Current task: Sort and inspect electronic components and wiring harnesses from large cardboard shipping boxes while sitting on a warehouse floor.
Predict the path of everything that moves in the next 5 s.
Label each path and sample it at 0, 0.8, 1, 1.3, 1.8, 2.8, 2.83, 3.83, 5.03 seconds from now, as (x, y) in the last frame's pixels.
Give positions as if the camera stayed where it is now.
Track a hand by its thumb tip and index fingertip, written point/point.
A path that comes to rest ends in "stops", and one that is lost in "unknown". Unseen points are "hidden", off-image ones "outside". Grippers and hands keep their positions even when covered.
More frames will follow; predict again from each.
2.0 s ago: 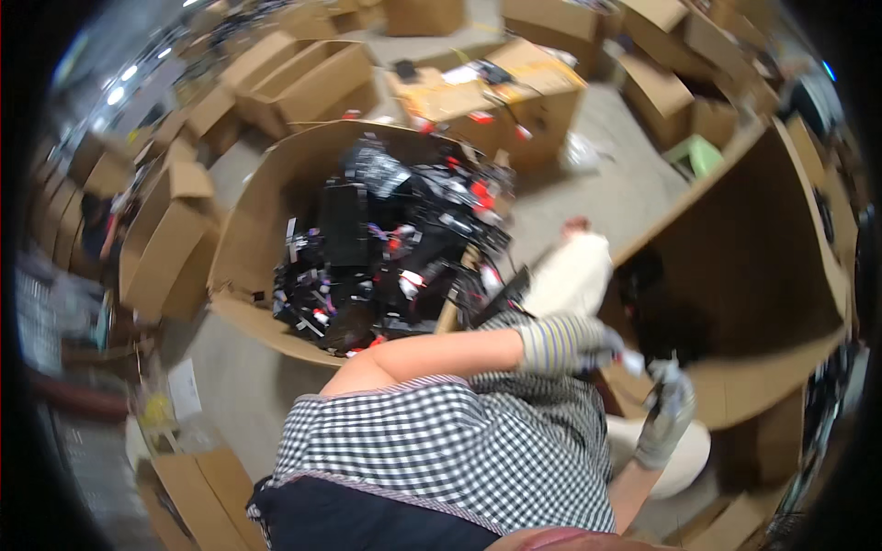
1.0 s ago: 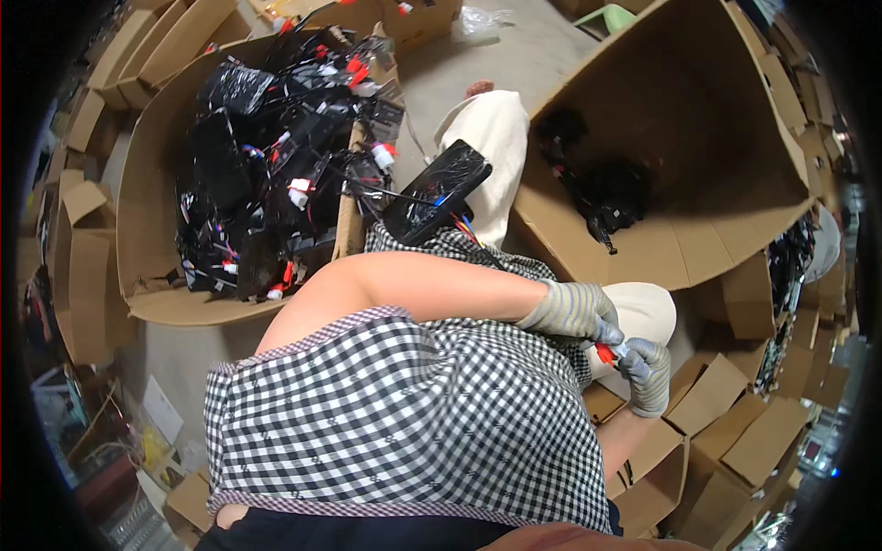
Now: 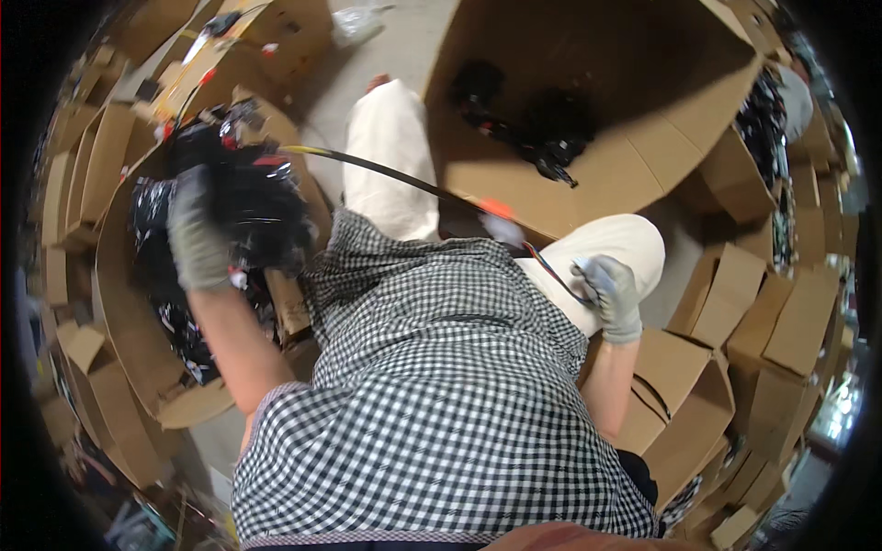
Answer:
white test connector with colored wires: (580, 275) (490, 195) (493, 182) (505, 178) (493, 169) (470, 286) (471, 285) (468, 255) (489, 221)
black display unit with wiring harness: hidden (480, 138) (480, 138) (489, 124) (500, 145) (489, 166) (492, 168) (514, 162) (541, 164)
black display unit with wiring harness: hidden hidden hidden hidden hidden hidden hidden (485, 93) (481, 122)
left hand: (199, 180)/(214, 166) (461, 135)/(462, 127) (452, 138)/(454, 123) (475, 165)/(467, 156) (473, 176)/(465, 175) (469, 144)/(462, 156) (472, 146)/(466, 159) (474, 164)/(487, 145) (475, 210)/(479, 214)
right hand: (592, 259)/(581, 276) (492, 193)/(498, 205) (499, 180)/(503, 195) (514, 183)/(506, 187) (503, 169)/(498, 183) (480, 295)/(470, 298) (480, 296)/(469, 298) (477, 268)/(477, 269) (503, 228)/(506, 237)

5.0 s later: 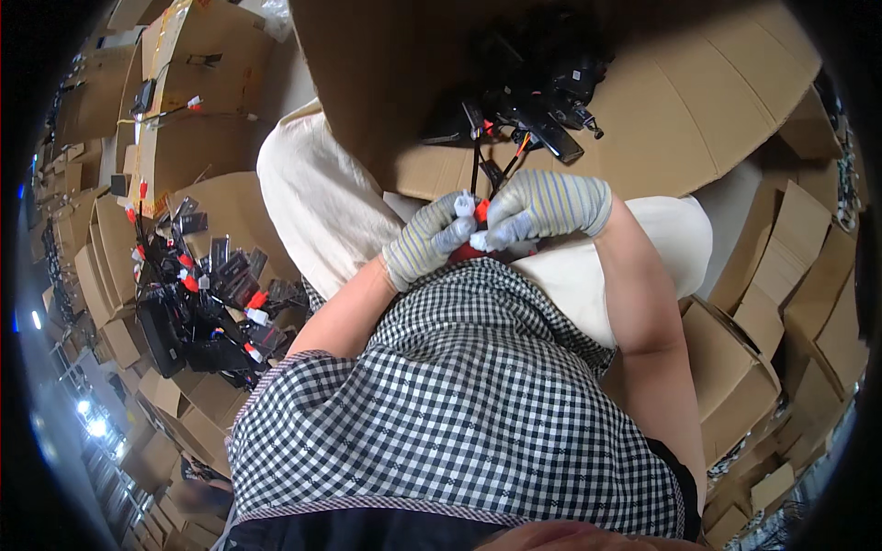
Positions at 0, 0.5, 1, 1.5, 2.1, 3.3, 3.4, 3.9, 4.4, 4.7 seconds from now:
white test connector with colored wires: (482, 241) (475, 184) (482, 190) (482, 184) (539, 98) (503, 126) (502, 124) (470, 199) (470, 224) (465, 282)
black display unit with wiring harness: (549, 132) (512, 126) (521, 130) (514, 121) (359, 214) hidden hidden hidden hidden hidden
black display unit with wiring harness: (452, 118) (435, 121) (423, 108) (423, 102) (349, 115) hidden hidden hidden hidden hidden
black display unit with wiring harness: hidden hidden hidden hidden hidden (500, 67) (481, 80) (433, 148) (436, 146) (444, 137)
left hand: (472, 220)/(482, 215) (474, 200)/(475, 179) (476, 201)/(475, 168) (485, 196)/(484, 175) (89, 330)/(67, 279) (484, 161)/(470, 151) (495, 196)/(482, 174) (455, 240)/(458, 211) (469, 238)/(459, 211) (464, 194)/(465, 186)
right hand: (496, 252)/(507, 250) (485, 181)/(493, 195) (490, 182)/(489, 201) (489, 175)/(492, 193) (547, 89)/(538, 104) (505, 126)/(511, 147) (506, 124)/(512, 145) (482, 199)/(480, 205) (479, 218)/(484, 233) (468, 288)/(471, 288)

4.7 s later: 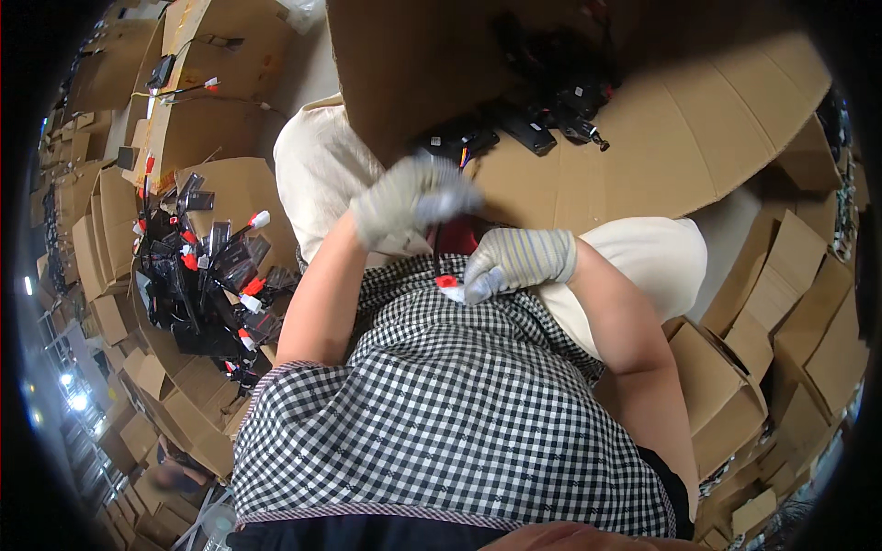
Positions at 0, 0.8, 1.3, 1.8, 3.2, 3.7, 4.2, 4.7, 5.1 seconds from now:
white test connector with colored wires: (466, 293) (462, 273) (438, 284) (442, 270) (464, 182) (411, 209) (406, 214) (408, 217) (410, 225)
black display unit with wiring harness: (456, 142) (315, 127) (277, 142) (276, 145) (333, 143) (377, 125) (392, 130) (387, 131) (401, 136)
left hand: (472, 203)/(473, 194) (287, 148)/(306, 122) (273, 172)/(275, 152) (272, 173)/(277, 149) (320, 168)/(344, 138) (361, 155)/(380, 151) (370, 154)/(373, 147) (365, 156)/(374, 152) (372, 166)/(382, 161)
right hand: (469, 301)/(471, 300) (468, 276)/(473, 273) (444, 295)/(442, 289) (439, 280)/(455, 275) (480, 181)/(478, 188) (408, 213)/(415, 206) (405, 221)/(412, 218) (416, 222)/(423, 223) (408, 230)/(416, 230)

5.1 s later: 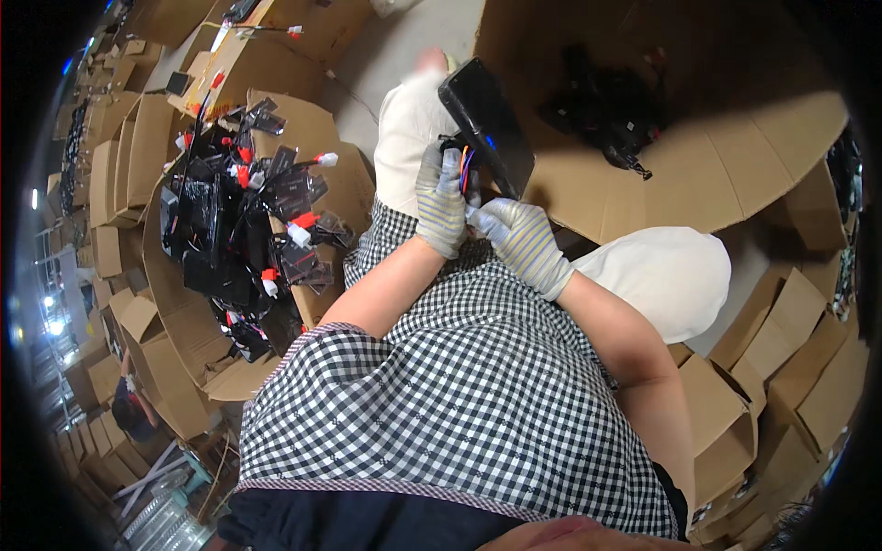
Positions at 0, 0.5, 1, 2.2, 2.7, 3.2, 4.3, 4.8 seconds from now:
white test connector with colored wires: (474, 215) (466, 216) (485, 213) (565, 159) (582, 159) (597, 140) (647, 145) (528, 163)
black display unit with wiring harness: (487, 128) (493, 129) (484, 102) (587, 205) (572, 203) (565, 202) (598, 142) (593, 167)
left hand: (453, 149)/(461, 148) (460, 157)/(472, 141) (441, 129)/(460, 137) (561, 190)/(556, 181) (558, 169)/(533, 155) (543, 138)/(560, 165) (511, 79)/(524, 56) (553, 170)/(564, 170)
right hand: (473, 217)/(476, 222) (468, 221)/(471, 219) (481, 224)/(496, 225) (563, 155)/(558, 143) (585, 139)/(586, 124) (616, 152)/(605, 125) (655, 141)/(647, 127) (533, 192)/(519, 173)

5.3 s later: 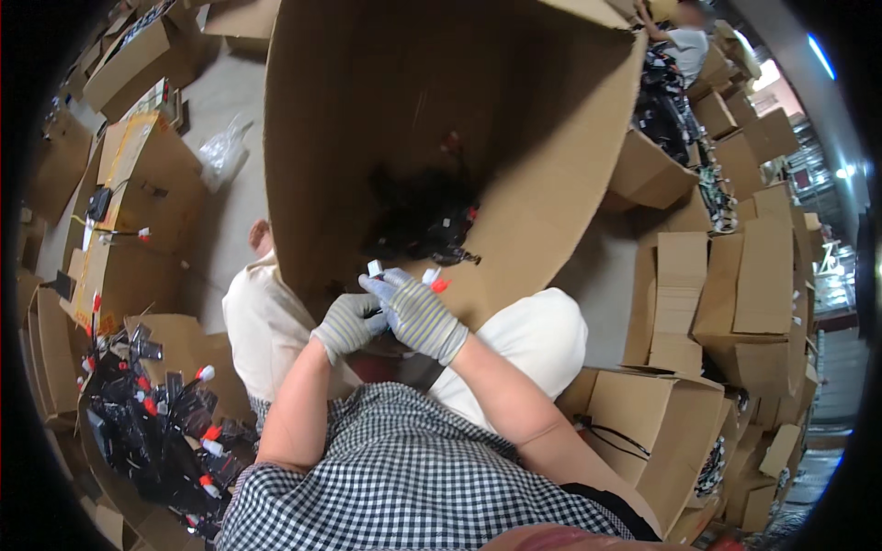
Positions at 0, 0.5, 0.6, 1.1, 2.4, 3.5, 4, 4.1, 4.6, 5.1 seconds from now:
white test connector with colored wires: (375, 270) (403, 251) (403, 259) (410, 248) (380, 304) (543, 233) hidden hidden hidden (434, 306)
black display unit with wiring harness: (361, 310) (386, 323) (389, 340) (385, 317) (396, 329) (502, 299) (690, 520) (698, 486) (676, 533) hidden
left hand: (388, 319)/(385, 314) (386, 299)/(381, 286) (386, 303)/(382, 288) (378, 285)/(378, 279) (387, 302)/(362, 251) (158, 260)/(196, 325) unknown
right hand: (387, 301)/(368, 276) (391, 285)/(397, 257) (389, 293)/(394, 264) (389, 287)/(404, 249) (391, 323)/(372, 318) (543, 222)/(549, 216) (431, 273)/(427, 264) (479, 256)/(476, 248) (477, 283)/(470, 282) (430, 309)/(430, 311)

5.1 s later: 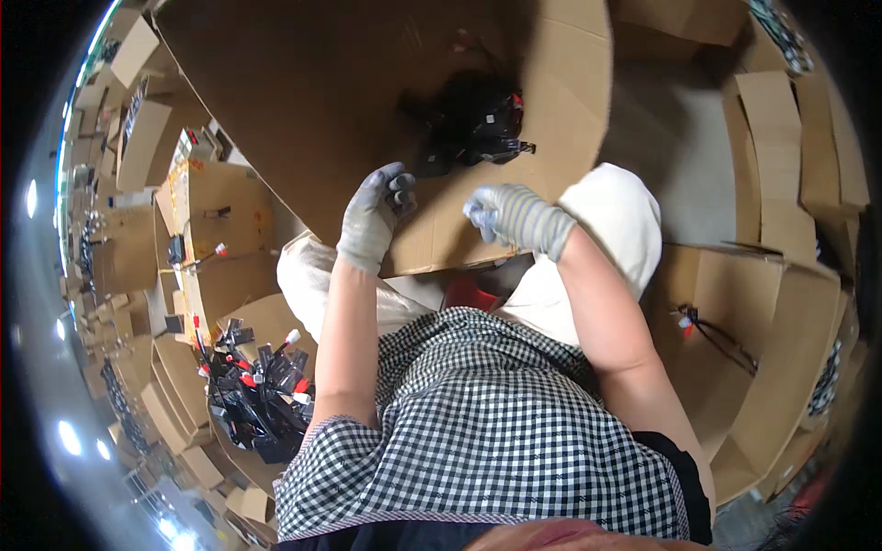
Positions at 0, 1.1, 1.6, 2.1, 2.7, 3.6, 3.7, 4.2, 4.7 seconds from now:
white test connector with colored wires: (475, 209) (481, 206) (474, 193) (441, 213) (442, 261) (447, 325) (444, 321) (465, 209) (488, 231)
black display unit with wiring harness: hidden (432, 164) (400, 165) (404, 193) (396, 206) (408, 151) (393, 156) (184, 331) (261, 409)
black display unit with wiring harness: hidden hidden (423, 141) (425, 165) (392, 189) stops
left hand: (378, 173)/(399, 169) (449, 210)/(449, 208) (473, 208)/(463, 201) (431, 231)/(440, 218) (436, 264)/(454, 251) (393, 161)/(414, 150) (379, 178)/(394, 161) (197, 342)/(188, 322) (271, 435)/(266, 442)
right hand: (470, 214)/(474, 216) (487, 213)/(493, 216) (475, 194)/(472, 184) (448, 207)/(437, 200) (440, 255)/(428, 242) (461, 329)/(448, 335) (458, 325)/(446, 331) (461, 216)/(460, 214) (490, 237)/(491, 236)

